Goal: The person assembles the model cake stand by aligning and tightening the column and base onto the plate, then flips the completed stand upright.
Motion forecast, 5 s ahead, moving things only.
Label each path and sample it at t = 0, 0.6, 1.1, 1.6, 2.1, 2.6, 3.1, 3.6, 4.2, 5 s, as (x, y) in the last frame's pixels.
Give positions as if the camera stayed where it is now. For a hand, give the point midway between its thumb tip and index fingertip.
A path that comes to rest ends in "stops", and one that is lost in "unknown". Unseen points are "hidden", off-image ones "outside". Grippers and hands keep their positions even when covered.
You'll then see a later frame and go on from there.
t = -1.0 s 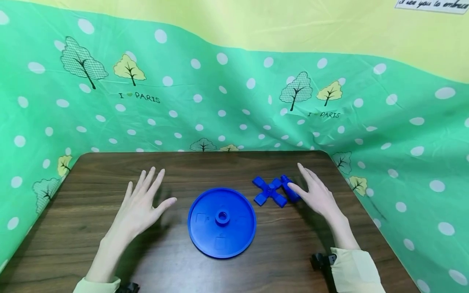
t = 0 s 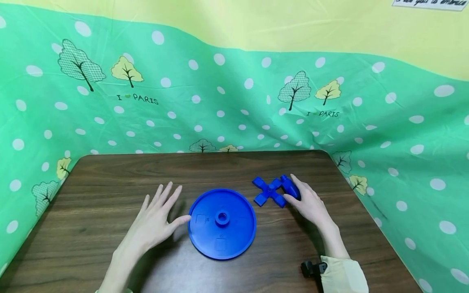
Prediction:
blue cylindrical column: (290, 188) (290, 188) (290, 188) (290, 187) (293, 187) (295, 183) (293, 179) (286, 181) (275, 187) (257, 191)
left hand: (191, 202) (199, 216) (201, 222) stops
right hand: (296, 184) (298, 185) (298, 185) (297, 186) (300, 186) (301, 182) (299, 179) (291, 181) (280, 187) (262, 192)

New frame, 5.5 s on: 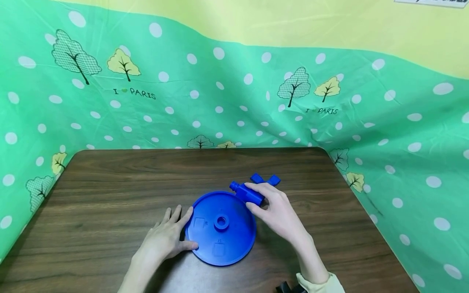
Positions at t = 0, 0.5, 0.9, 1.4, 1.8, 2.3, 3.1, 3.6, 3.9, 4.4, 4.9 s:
blue cylindrical column: (248, 195) (241, 202) (238, 205) (234, 212) (231, 213) (225, 214) (223, 218) stops
right hand: (252, 195) (246, 202) (242, 206) (237, 209) (233, 212) (227, 213) (227, 209) (225, 210) stops

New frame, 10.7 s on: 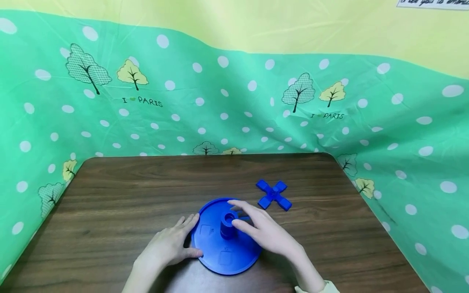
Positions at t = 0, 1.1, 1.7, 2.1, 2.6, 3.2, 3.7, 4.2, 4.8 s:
blue cross-shaped base: (273, 195) (272, 194) (274, 191) (277, 186) (279, 183) (260, 191) (234, 198) (225, 203) (225, 213)
right hand: (237, 212) (288, 198) (292, 198) (293, 182) (292, 171) (266, 178) (238, 199) (223, 221) (219, 236)

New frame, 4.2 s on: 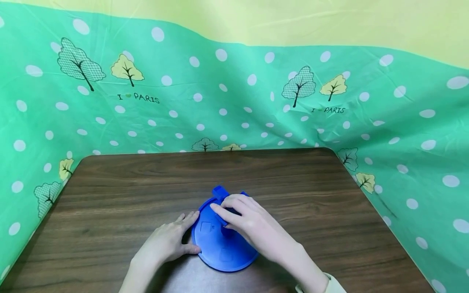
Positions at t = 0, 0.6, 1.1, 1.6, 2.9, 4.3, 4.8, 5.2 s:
blue cross-shaped base: (226, 203) (226, 211) (229, 213) stops
right hand: (223, 220) (219, 235) (239, 206) (242, 206) (250, 219) (246, 220) (247, 205) (241, 211)

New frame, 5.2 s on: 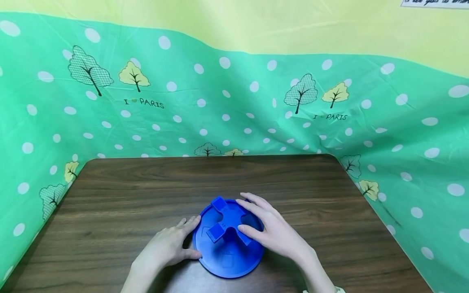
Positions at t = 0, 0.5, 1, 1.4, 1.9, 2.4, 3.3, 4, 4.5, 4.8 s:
right hand: (243, 215) (245, 221) (250, 216) (243, 214) (241, 219) (231, 228) (230, 225) (260, 200) (265, 208) (263, 215)

